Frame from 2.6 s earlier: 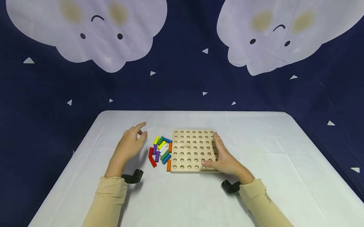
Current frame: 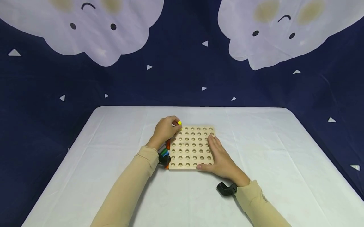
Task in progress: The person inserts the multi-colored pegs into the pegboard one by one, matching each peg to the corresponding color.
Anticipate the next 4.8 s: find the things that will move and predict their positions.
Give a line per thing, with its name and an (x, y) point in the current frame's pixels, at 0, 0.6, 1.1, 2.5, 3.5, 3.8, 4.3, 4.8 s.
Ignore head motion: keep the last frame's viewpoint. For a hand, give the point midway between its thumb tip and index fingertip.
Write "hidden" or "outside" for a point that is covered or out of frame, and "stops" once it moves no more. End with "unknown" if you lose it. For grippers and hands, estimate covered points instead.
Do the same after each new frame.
yellow peg: (160, 142) (160, 142) (160, 142) (167, 129) (174, 125) stops
left hand: (181, 126) (174, 124) (161, 138) (167, 132) (175, 127) (174, 126) (160, 131) (159, 136)

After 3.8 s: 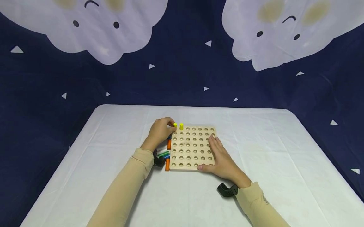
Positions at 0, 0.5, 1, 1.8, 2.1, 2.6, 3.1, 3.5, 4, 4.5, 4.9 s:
green peg: hidden (159, 138) (158, 134) (161, 128) (167, 127) (180, 128) (181, 129) stops
left hand: (175, 126) (161, 131) (160, 135) (162, 129) (169, 130) (180, 131) (183, 132) (182, 133) (167, 142) (165, 155) (165, 156)

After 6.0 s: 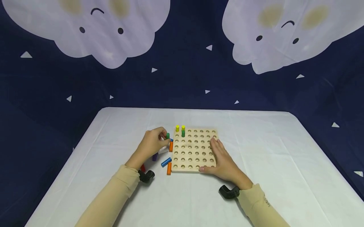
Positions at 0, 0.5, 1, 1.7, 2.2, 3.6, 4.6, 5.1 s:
green peg: (167, 136) (174, 130) (177, 130) stops
blue peg: (171, 140) (171, 140) (171, 140) hidden hidden (170, 133) (183, 137) (184, 138)
left hand: (169, 140) (175, 133) (177, 133) (178, 135) (176, 135) (171, 135) (184, 141) (185, 141)

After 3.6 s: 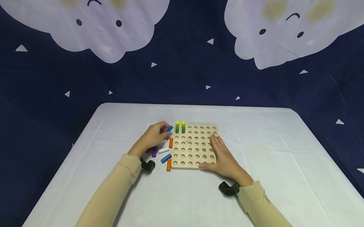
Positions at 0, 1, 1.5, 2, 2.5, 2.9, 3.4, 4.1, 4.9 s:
blue peg: (169, 129) (183, 133) stops
blue peg: (166, 158) (166, 158) (166, 158) (166, 158) (166, 158) (164, 156) (165, 151) (172, 133) (177, 133)
left hand: (171, 131) (184, 138) (186, 138) (183, 138) (170, 150) (166, 157) (167, 153) (175, 135) (178, 135)

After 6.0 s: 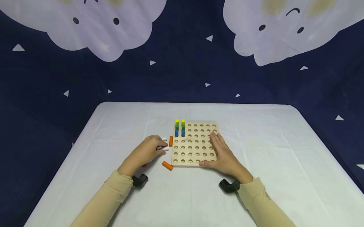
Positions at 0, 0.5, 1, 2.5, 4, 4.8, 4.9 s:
white peg: (166, 149) (168, 147) (173, 141) (184, 138) stops
white peg: (164, 139) hidden hidden hidden (172, 135) (177, 138) (177, 138)
left hand: (167, 150) (168, 149) (175, 143) (185, 142) (173, 137) (179, 140) (179, 140)

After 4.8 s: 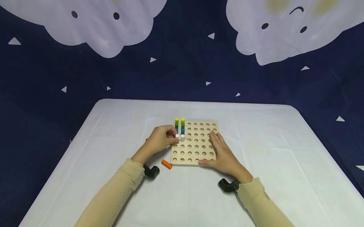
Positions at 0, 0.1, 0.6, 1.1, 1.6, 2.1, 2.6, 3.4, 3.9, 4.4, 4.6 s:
red peg: (146, 145) (146, 145) (146, 145) (146, 145) (147, 143) (147, 143) (151, 139) (160, 136) (174, 137) (182, 141) (182, 141)
left hand: (178, 139) (178, 139) (175, 137) (151, 138) (148, 143) (149, 145) (152, 141) (162, 138) (176, 141) (183, 144) (184, 144)

